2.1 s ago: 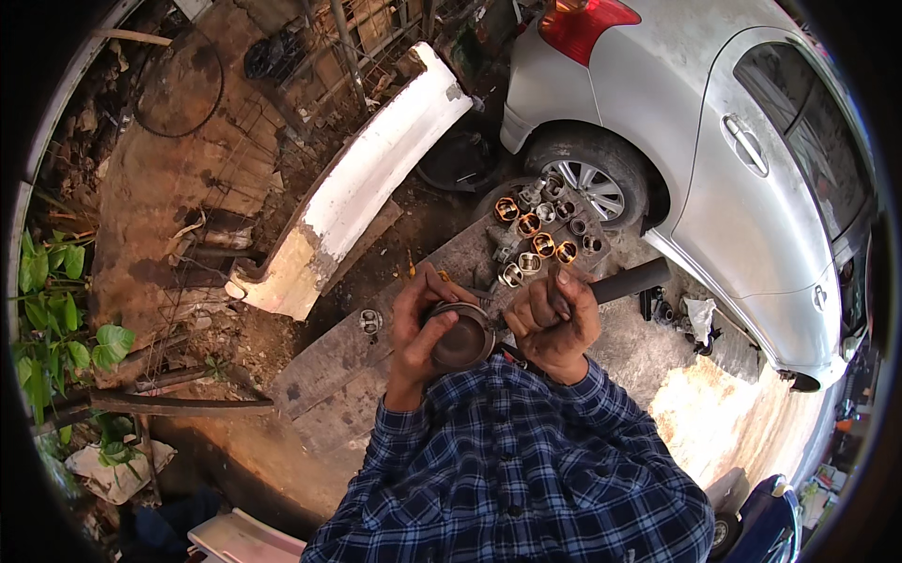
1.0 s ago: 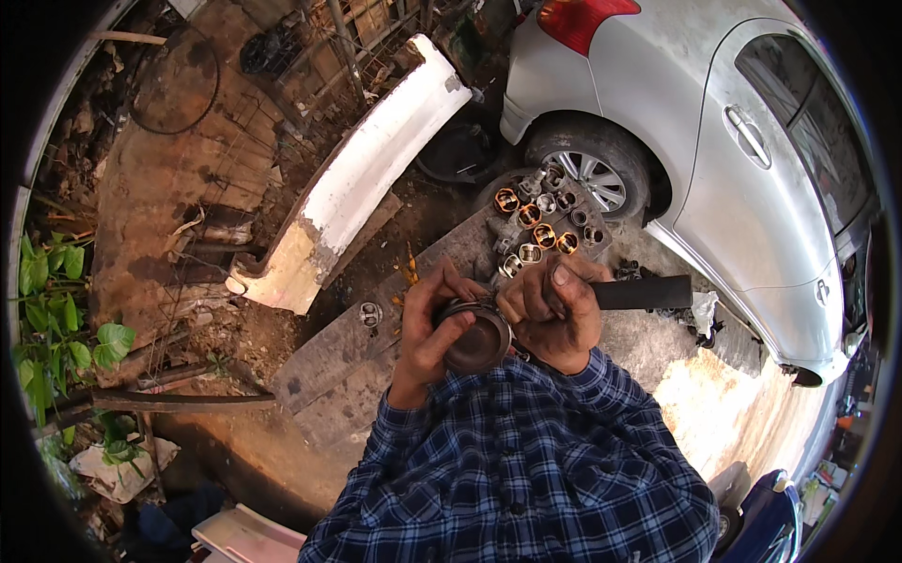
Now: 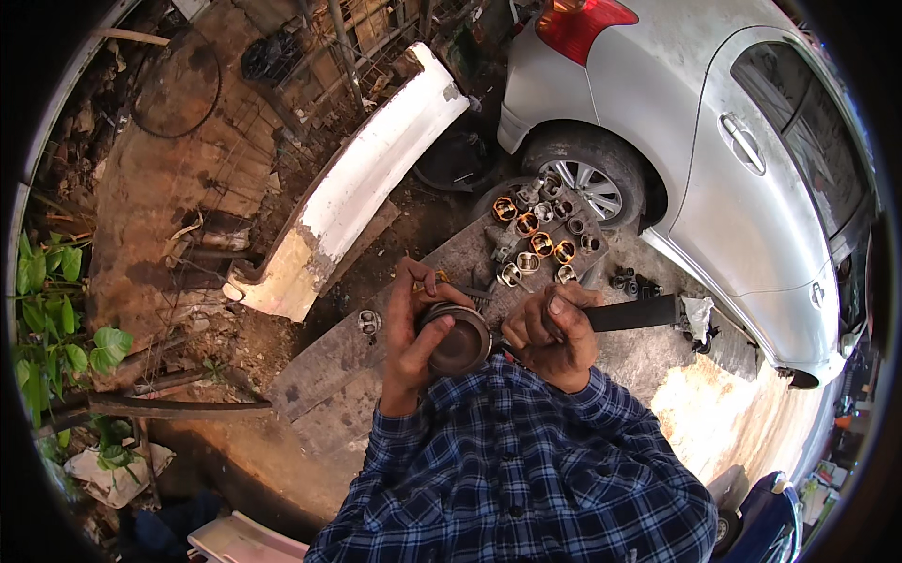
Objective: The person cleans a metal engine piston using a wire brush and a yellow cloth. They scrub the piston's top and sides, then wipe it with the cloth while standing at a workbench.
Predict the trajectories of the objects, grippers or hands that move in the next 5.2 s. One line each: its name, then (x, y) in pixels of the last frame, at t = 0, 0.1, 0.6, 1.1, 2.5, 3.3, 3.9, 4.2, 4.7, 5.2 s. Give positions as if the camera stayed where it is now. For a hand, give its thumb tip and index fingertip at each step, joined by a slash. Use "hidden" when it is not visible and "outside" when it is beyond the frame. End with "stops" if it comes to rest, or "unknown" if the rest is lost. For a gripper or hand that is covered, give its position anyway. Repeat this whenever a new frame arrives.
dark-topped metal piston: (457, 341) (480, 354) (455, 348) (453, 350) (457, 334) (438, 304) (457, 291) (474, 288) (472, 297) (474, 296)
small black-handled wire brush: (592, 318) (592, 302) (578, 298) (577, 289) (593, 314) (605, 306) (527, 292) (544, 275) (536, 265) (536, 263)
left hand: (454, 324)/(443, 283) (470, 331)/(453, 285) (455, 327)/(440, 262) (439, 308)/(442, 239) (422, 301)/(454, 272) (403, 284)/(420, 261) (443, 313)/(449, 256) (486, 338)/(460, 246) (492, 349)/(462, 254) (488, 340)/(461, 250)
right hand: (559, 295)/(562, 334) (549, 284)/(557, 325) (530, 282)/(548, 317) (526, 275)/(544, 308) (561, 291)/(563, 325) (581, 276)/(572, 312) (497, 280)/(497, 282) (514, 266)/(505, 269) (507, 262)/(501, 279) (510, 264)/(500, 277)

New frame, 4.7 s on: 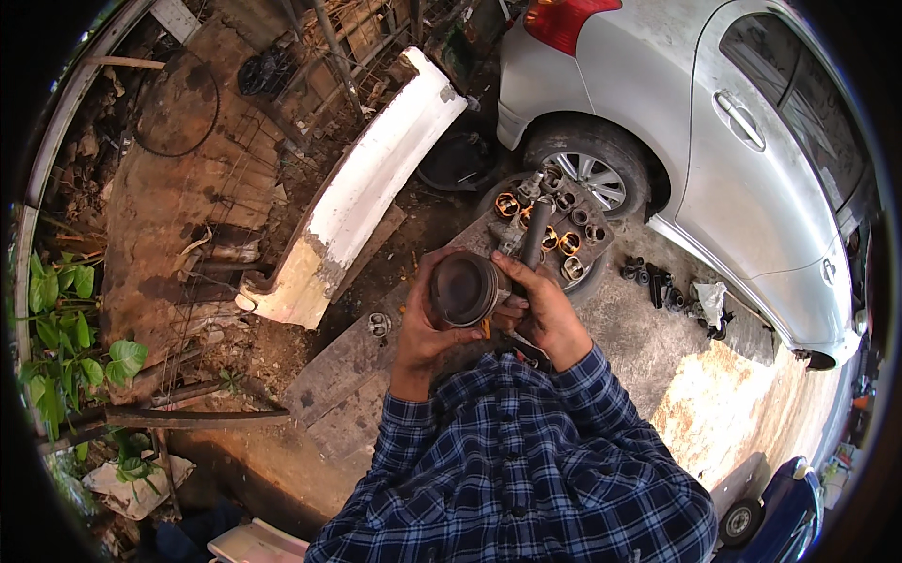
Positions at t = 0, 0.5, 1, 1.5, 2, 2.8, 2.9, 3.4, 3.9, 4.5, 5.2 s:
dark-topped metal piston: (468, 289) (469, 287) (463, 289) (463, 292) (449, 294) (473, 307) (472, 309) (465, 303) (468, 299) (458, 295) (465, 288)
small black-handled wire brush: (530, 253) (530, 252) (528, 259) (532, 263) (603, 269) (596, 293) (598, 302) (595, 303) (593, 288) (577, 311) (550, 315)
left hand: (489, 339)/(456, 247) (485, 329)/(454, 243) (485, 316)/(444, 238) (491, 314)/(458, 252) (496, 313)/(437, 253) (512, 332)/(471, 269) (516, 333)/(474, 269) (507, 329)/(463, 266) (503, 319)/(461, 259) (495, 317)/(450, 258) (505, 310)/(461, 256)
right hand: (501, 252)/(496, 270) (504, 254)/(495, 267) (499, 261)/(491, 278) (504, 269)/(487, 281) (606, 239)/(595, 277) (559, 273)/(566, 298) (564, 278)/(568, 304) (553, 282)/(563, 316) (548, 262)/(560, 299) (538, 299)/(544, 285) (498, 302)/(508, 320)

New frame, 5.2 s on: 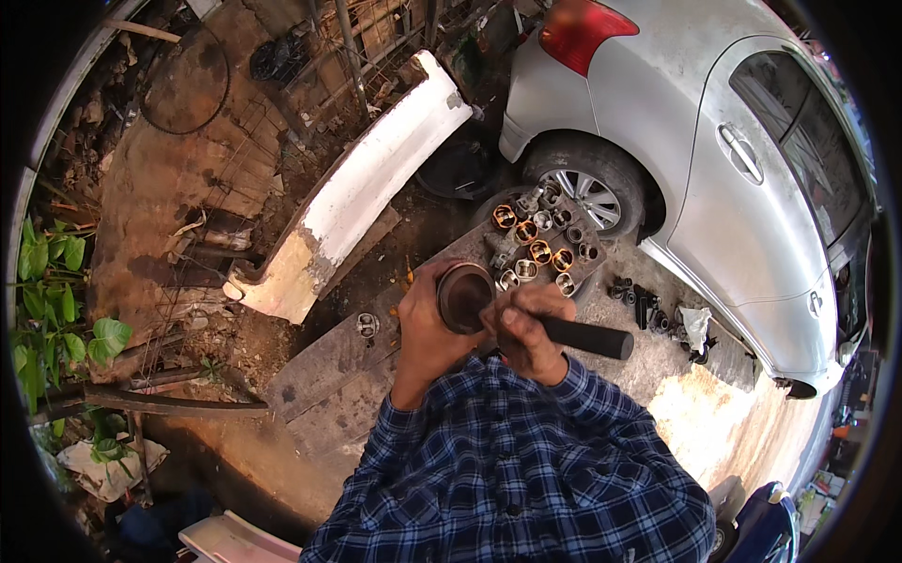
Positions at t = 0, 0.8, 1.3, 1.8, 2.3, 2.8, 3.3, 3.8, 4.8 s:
dark-topped metal piston: (467, 297) (473, 303) (479, 294) (457, 290) (470, 293) (485, 301) (476, 302) (469, 293) (475, 282)
small black-handled wire brush: (552, 329) (554, 307) (568, 260) (595, 245) (598, 289) (586, 292) (575, 298) (575, 315) (559, 292)
left hand: (504, 321)/(465, 265) (510, 318)/(466, 267) (513, 312)/(476, 257) (495, 311)/(449, 254) (501, 310)/(462, 258) (506, 321)/(473, 264) (498, 313)/(461, 262) (502, 308)/(462, 260) (502, 304)/(470, 253)
right hand: (504, 313)/(510, 331) (495, 317)/(498, 306) (530, 248)/(536, 275) (620, 227)/(593, 196) (633, 288)/(609, 306) (584, 267)/(575, 313) (580, 272)/(572, 310) (569, 320)/(564, 335) (572, 282)/(580, 299)

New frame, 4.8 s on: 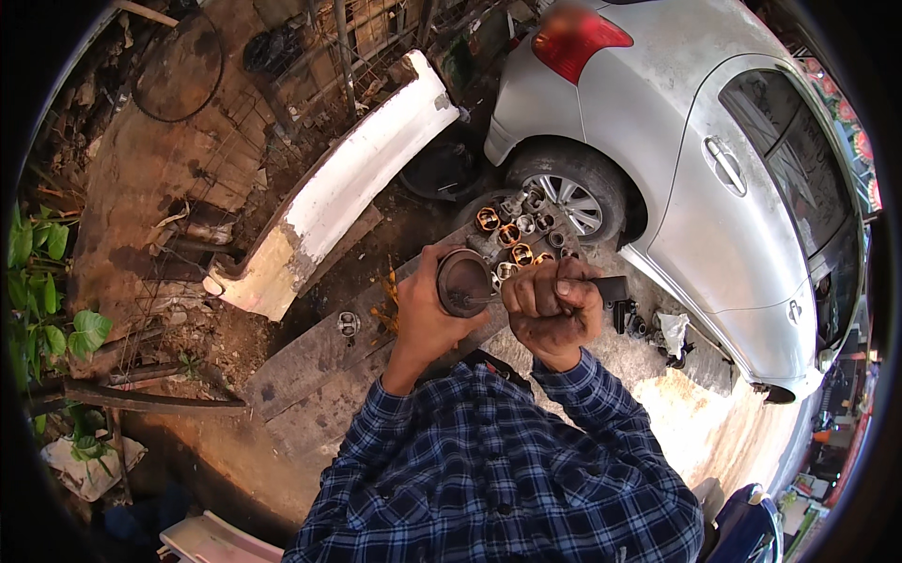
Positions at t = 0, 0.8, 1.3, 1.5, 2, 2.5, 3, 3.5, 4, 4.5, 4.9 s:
dark-topped metal piston: (464, 283) (447, 285) (449, 286) (460, 289) (462, 287) (469, 287) (457, 285) (453, 287) (446, 288) (457, 321) (431, 347)
small black-handled wire brush: (550, 294) (538, 309) (547, 327) (583, 266) (621, 336) (580, 340) (572, 335) (602, 306) (568, 338) (542, 349) (505, 356)
left hand: (489, 305)/(460, 254) (476, 303)/(438, 257) (490, 311)/(448, 262) (494, 313)/(450, 258) (498, 314)/(452, 246) (501, 307)/(451, 248) (486, 301)/(441, 247) (492, 308)/(448, 254) (468, 314)/(452, 268) (469, 340)/(463, 300) (444, 367)/(434, 322)
right hand: (563, 285)/(569, 302) (543, 313)/(553, 317) (543, 301)/(552, 315) (593, 246)/(590, 273) (635, 339)/(626, 350) (586, 345)/(594, 353) (581, 335)/(581, 343) (628, 300)/(621, 318) (589, 315)/(580, 330) (556, 329)/(541, 335) (506, 335)/(503, 341)

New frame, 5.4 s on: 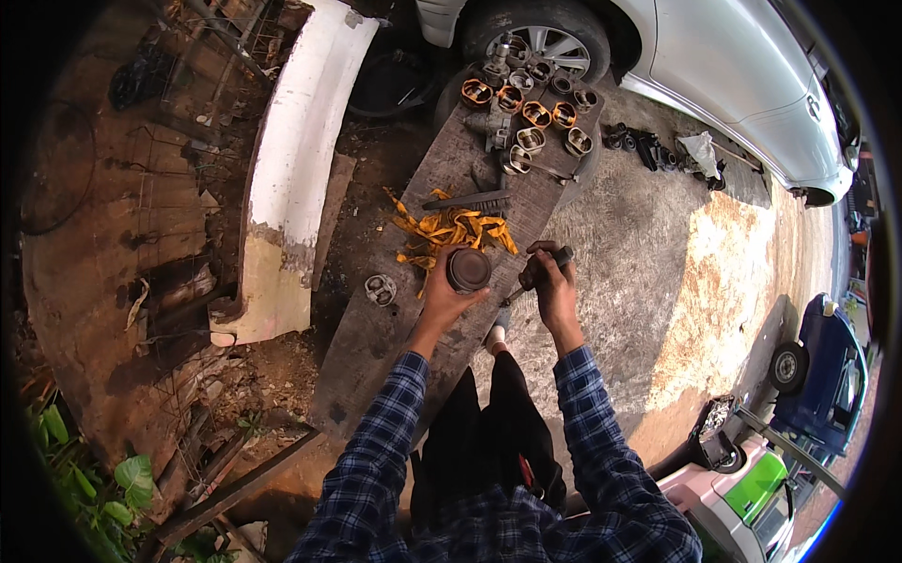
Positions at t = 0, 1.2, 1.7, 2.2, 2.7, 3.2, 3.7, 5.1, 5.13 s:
small black-handled wire brush: (538, 276) (496, 298) (487, 288) (489, 287) (489, 292) (488, 292) (497, 300) stops
left hand: (490, 290)/(468, 247) (460, 249)/(471, 239) (462, 253)/(482, 249) (465, 256)/(482, 248) (465, 257)/(484, 249) (467, 257)/(482, 249) (473, 256)/(481, 248) stops
right hand: (544, 253)/(534, 251) (495, 323)/(496, 294) (490, 315)/(491, 286) (493, 304)/(493, 286) (493, 307)/(491, 287) (491, 305)/(490, 291) (501, 305)/(499, 299) stops

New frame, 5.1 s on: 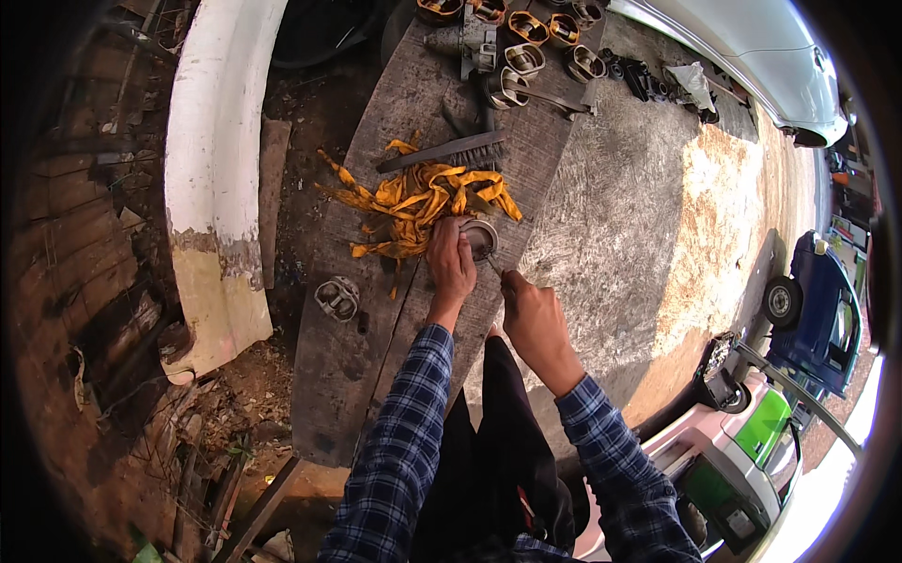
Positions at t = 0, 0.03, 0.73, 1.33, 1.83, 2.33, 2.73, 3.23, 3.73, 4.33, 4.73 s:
small black-handled wire brush: (505, 284) (505, 282) (495, 267) (542, 277) (507, 273) (522, 288) (517, 273) (520, 286) (515, 288) (522, 282) (523, 277)
left hand: (462, 229)/(467, 220) (462, 229)/(467, 220) (460, 221)/(469, 216) (482, 226)/(477, 209) (478, 230)/(473, 211) (478, 230)/(475, 215) (480, 229)/(476, 214) (481, 230)/(478, 216) (482, 232)/(478, 217) (490, 241)/(476, 218) (498, 253)/(479, 219)
right hand: (506, 284)/(505, 278) (506, 282)/(505, 276) (501, 282)/(500, 263) (543, 290)/(543, 269) (513, 288)/(511, 270) (524, 304)/(524, 287) (518, 288)/(517, 273) (521, 294)/(521, 279) (516, 293)/(517, 281) (527, 294)/(526, 280) (525, 287)/(525, 274)

